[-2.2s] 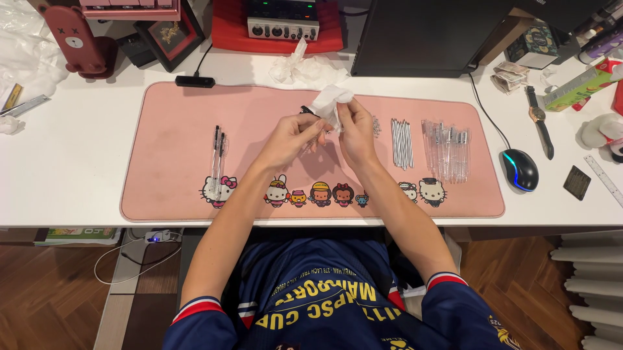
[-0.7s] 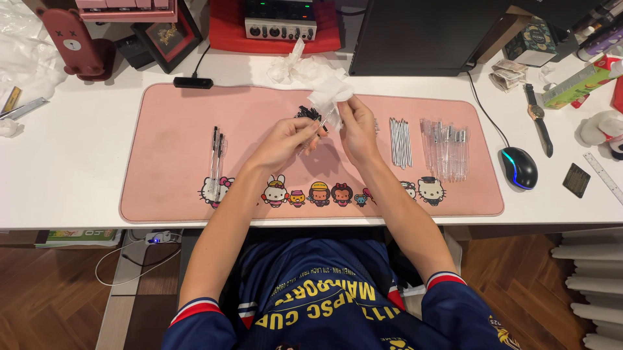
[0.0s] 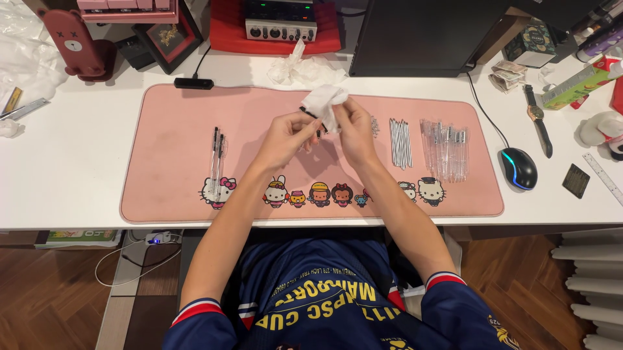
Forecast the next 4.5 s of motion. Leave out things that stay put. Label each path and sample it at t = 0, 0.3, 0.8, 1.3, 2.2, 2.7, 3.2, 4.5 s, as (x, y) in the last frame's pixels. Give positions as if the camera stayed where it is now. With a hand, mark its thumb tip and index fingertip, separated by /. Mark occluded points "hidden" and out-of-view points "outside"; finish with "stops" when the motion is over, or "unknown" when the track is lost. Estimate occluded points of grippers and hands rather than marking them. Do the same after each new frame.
white tissue: (324, 102) (328, 100) (332, 99) (332, 99) (325, 104) (337, 101) (353, 90) (311, 126)
clear pen barrel: (320, 124) (321, 121) (323, 117) (325, 117) (320, 123) (328, 120) (325, 110) (304, 114)
left hand: (320, 122)/(323, 125) (321, 125)/(323, 127) (323, 127)/(323, 128) (322, 126)/(324, 128) (321, 121)/(324, 125) (321, 126)/(327, 133) (318, 121)/(324, 122) (309, 109)/(308, 103)
right hand: (337, 103)/(332, 97) (339, 101)/(334, 94) (344, 98)/(337, 90) (343, 100)/(336, 93) (335, 103)/(329, 98) (350, 96)/(342, 89) (367, 89)/(358, 80) (310, 127)/(305, 126)

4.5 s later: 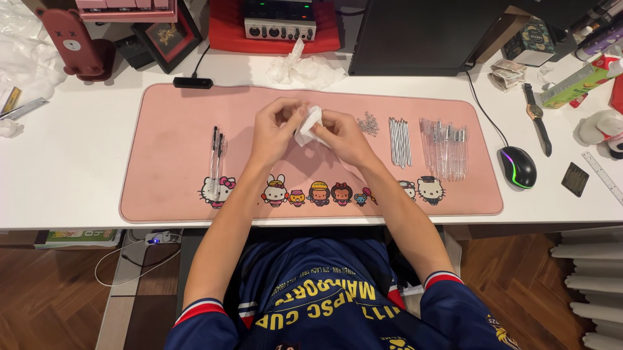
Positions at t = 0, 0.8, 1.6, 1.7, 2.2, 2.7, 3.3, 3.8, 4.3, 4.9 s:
white tissue: (310, 125) (315, 112) (310, 127) (310, 127) (312, 125) stops
clear pen barrel: (303, 113) hidden (295, 107) (293, 105) (293, 105) (292, 103) (285, 101) stops
left hand: (308, 109)/(306, 102) (306, 107)/(305, 104) (287, 96)/(289, 91) (281, 93)/(284, 90) (275, 89)/(281, 85) (281, 93)/(287, 90) (272, 91)/(273, 95) (271, 90)/(271, 98) (269, 89)/(267, 103) (288, 98)/(287, 98)
right hand: (309, 126)/(304, 125) (315, 118)/(314, 105) (306, 126)/(308, 134) (306, 127)/(309, 136) (312, 124)/(315, 133) (311, 124)/(313, 132) (312, 125)/(315, 134) (311, 122)/(315, 132) stops

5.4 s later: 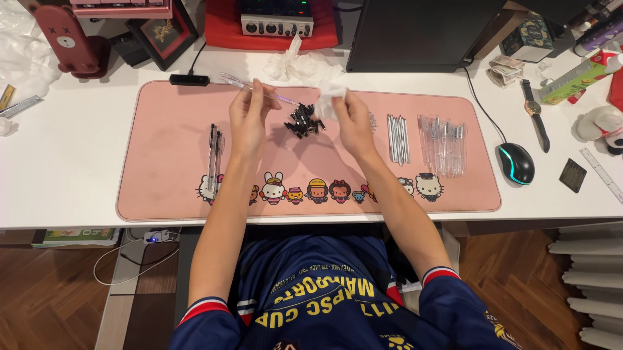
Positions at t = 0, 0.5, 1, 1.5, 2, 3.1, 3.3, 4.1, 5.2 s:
white tissue: (330, 99) (321, 46) (321, 68) stops
clear pen barrel: (259, 90) (265, 93) (274, 98) (305, 107) (305, 111) (312, 116) (309, 120) (290, 104) (296, 99)
small metal spring: hidden hidden hidden hidden hidden (348, 79) (351, 88) (350, 93) (336, 97)
left hand: (257, 83)/(273, 90) (268, 87)/(282, 98) (271, 89)/(284, 104) (307, 107)/(306, 129) (307, 109)/(309, 131) (316, 117)/(309, 137) (317, 122)/(323, 113) (301, 113)/(310, 95) (295, 98)/(296, 97)
right hand: (332, 95)/(319, 90) (325, 47)/(341, 60) (302, 81)/(309, 53) (357, 117)/(359, 114) (354, 131)/(358, 128) (353, 80)/(347, 79) (363, 79)/(363, 81) (356, 86)/(357, 89) (340, 96)/(343, 93)

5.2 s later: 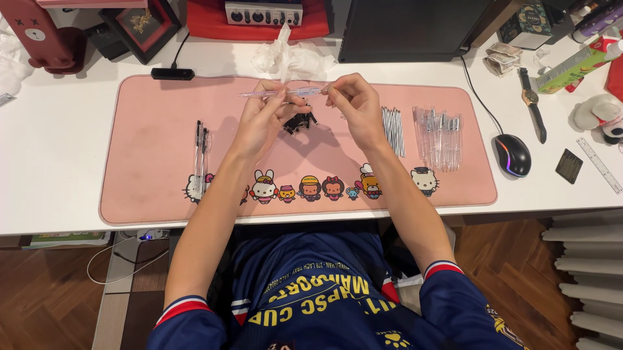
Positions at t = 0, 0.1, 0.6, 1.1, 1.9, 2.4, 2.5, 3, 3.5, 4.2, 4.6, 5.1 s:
clear pen barrel: (283, 93) (283, 94) (286, 95) (285, 95) (316, 101) (309, 90) stops
white pen refill: hidden hidden hidden hidden hidden hidden hidden hidden hidden hidden (418, 100) (382, 63)
left hand: (282, 93)/(284, 91) (283, 93)/(284, 92) (287, 96)/(290, 93) (284, 94)/(287, 91) (305, 113)/(309, 104) (294, 102)/(296, 95) (295, 102)/(297, 94) (293, 101)/(294, 95) stops
right hand: (330, 90)/(333, 87) (328, 91)/(330, 88) (327, 90)/(326, 88) (325, 94)/(321, 82) (348, 79)/(349, 74) (375, 94)/(373, 86) (406, 100)/(404, 99) (415, 128)/(410, 133) (415, 128)/(412, 134) (409, 126)/(413, 134) (425, 102)/(429, 104) (389, 68)/(385, 67)

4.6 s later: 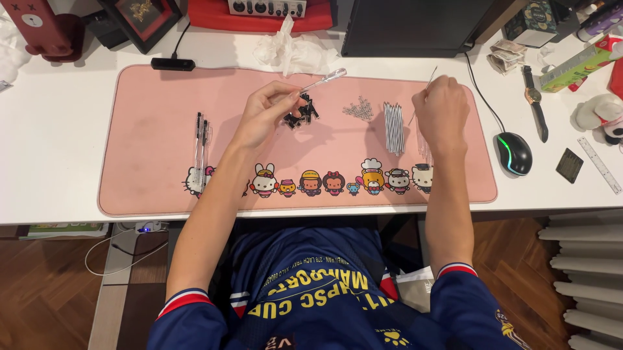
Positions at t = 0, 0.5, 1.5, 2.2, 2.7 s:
clear pen barrel: (313, 85) (310, 82) (295, 79) (297, 82) (301, 85)
white pen refill: (422, 95) (387, 57) (387, 72) (372, 80) (358, 85)
left hand: (298, 94)/(300, 88) (294, 95)/(296, 89) (281, 81)/(283, 75) (283, 83)/(284, 77) (289, 86)/(289, 79)
right hand: (429, 98)/(433, 100) (395, 62)/(391, 60) (402, 67)/(390, 69) (394, 75)/(377, 77) (393, 77)/(361, 80)

